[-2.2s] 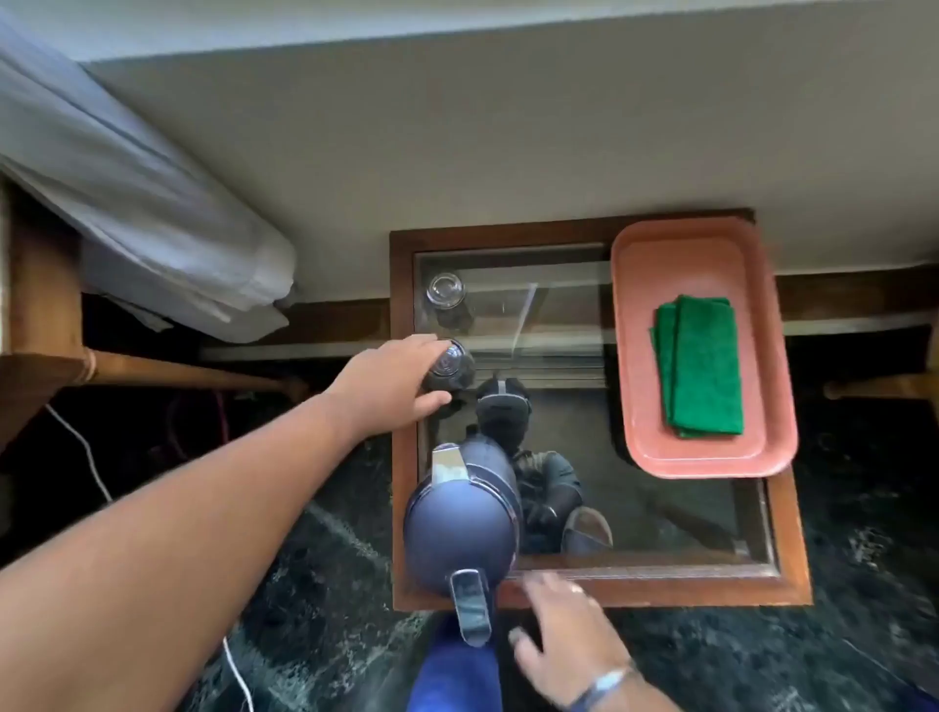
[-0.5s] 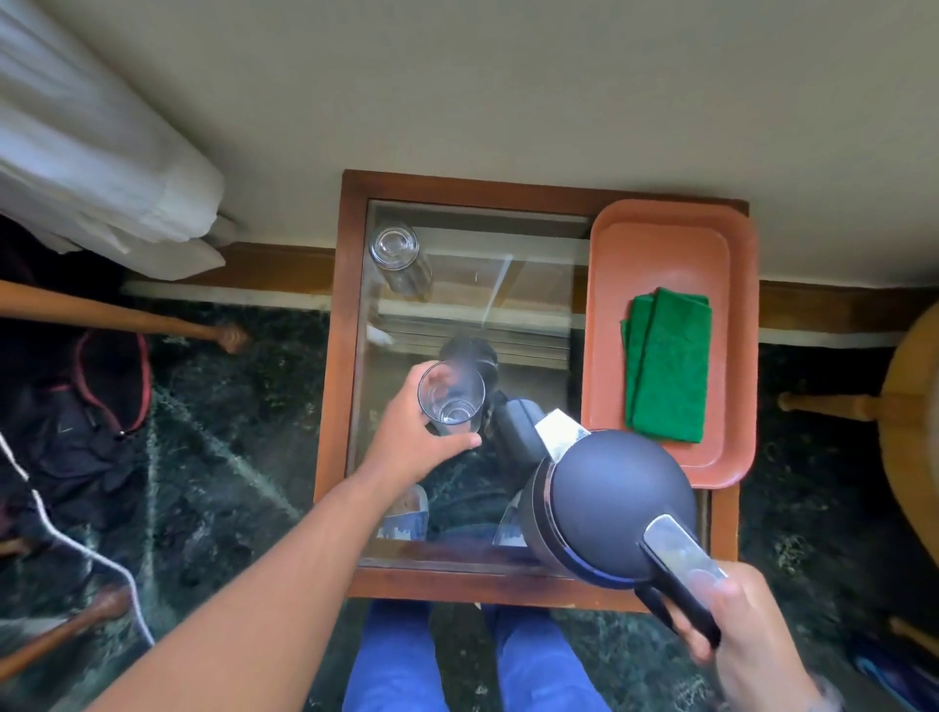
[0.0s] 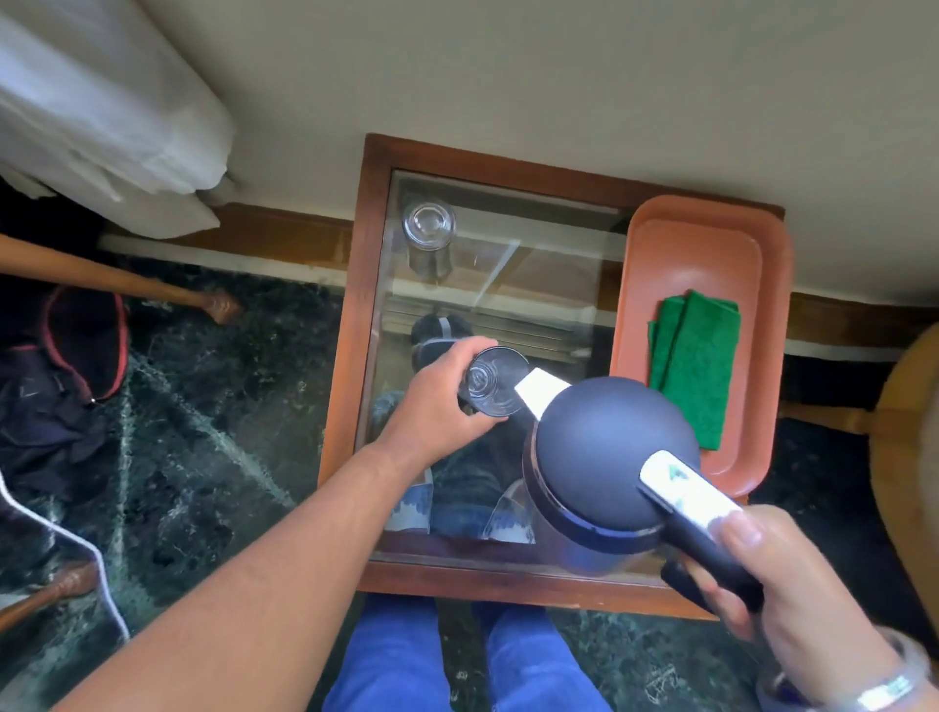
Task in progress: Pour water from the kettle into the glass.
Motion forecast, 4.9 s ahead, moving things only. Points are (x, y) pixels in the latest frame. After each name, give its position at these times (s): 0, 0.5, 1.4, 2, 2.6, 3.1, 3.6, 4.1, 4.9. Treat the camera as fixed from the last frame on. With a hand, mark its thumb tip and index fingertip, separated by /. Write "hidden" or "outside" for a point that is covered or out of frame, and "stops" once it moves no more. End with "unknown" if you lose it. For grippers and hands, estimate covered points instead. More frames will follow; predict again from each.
steel kettle with black lid: (613, 470) (622, 475) (639, 486) (666, 485) (688, 493) (695, 502) (702, 512) (700, 520) (683, 536)
clear drinking glass: (494, 382) (494, 367) (504, 382) (515, 390) (512, 388) (514, 393) (513, 399) (514, 403) (511, 411)
left hand: (511, 413)/(501, 345) (502, 401)/(490, 333) (509, 416)/(500, 341) (528, 428)/(509, 355) (524, 423)/(502, 356) (535, 433)/(505, 365) (533, 441)/(505, 370) (534, 443)/(506, 375) (532, 449)/(505, 380)

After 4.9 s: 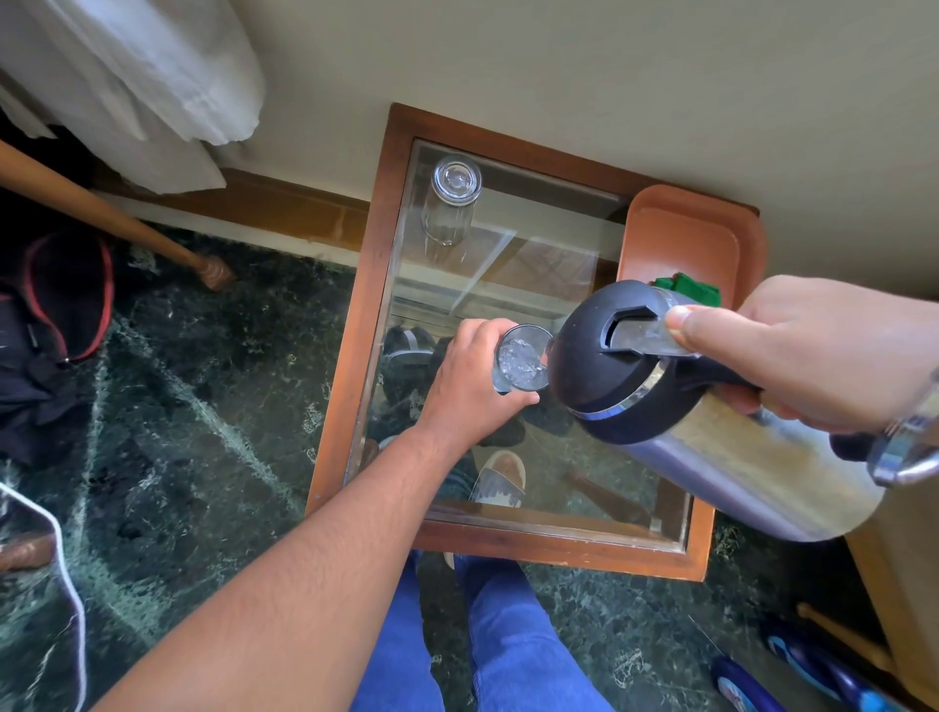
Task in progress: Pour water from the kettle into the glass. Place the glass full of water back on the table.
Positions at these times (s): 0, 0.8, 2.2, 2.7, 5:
steel kettle with black lid: (704, 411) (711, 423) hidden hidden (602, 463)
clear drinking glass: (522, 360) (531, 368) hidden hidden (459, 429)
right hand: (661, 307)/(772, 416) (642, 302)/(760, 421) unknown

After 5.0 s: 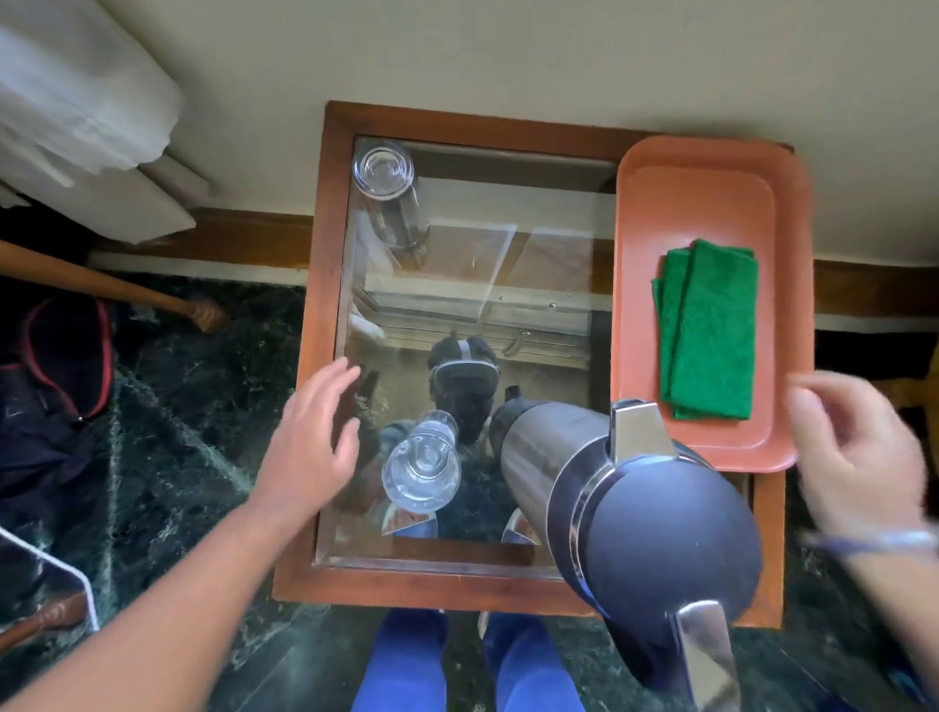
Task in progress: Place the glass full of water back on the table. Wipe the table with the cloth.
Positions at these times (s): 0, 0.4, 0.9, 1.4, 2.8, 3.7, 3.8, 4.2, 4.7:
green cloth: (709, 330) (716, 298) (495, 279) (494, 296) (495, 284) (728, 327) stops
orange plastic tray: (712, 304) (712, 304) (712, 304) (712, 304) (712, 304) (712, 304) (792, 286) (732, 275) (721, 271)

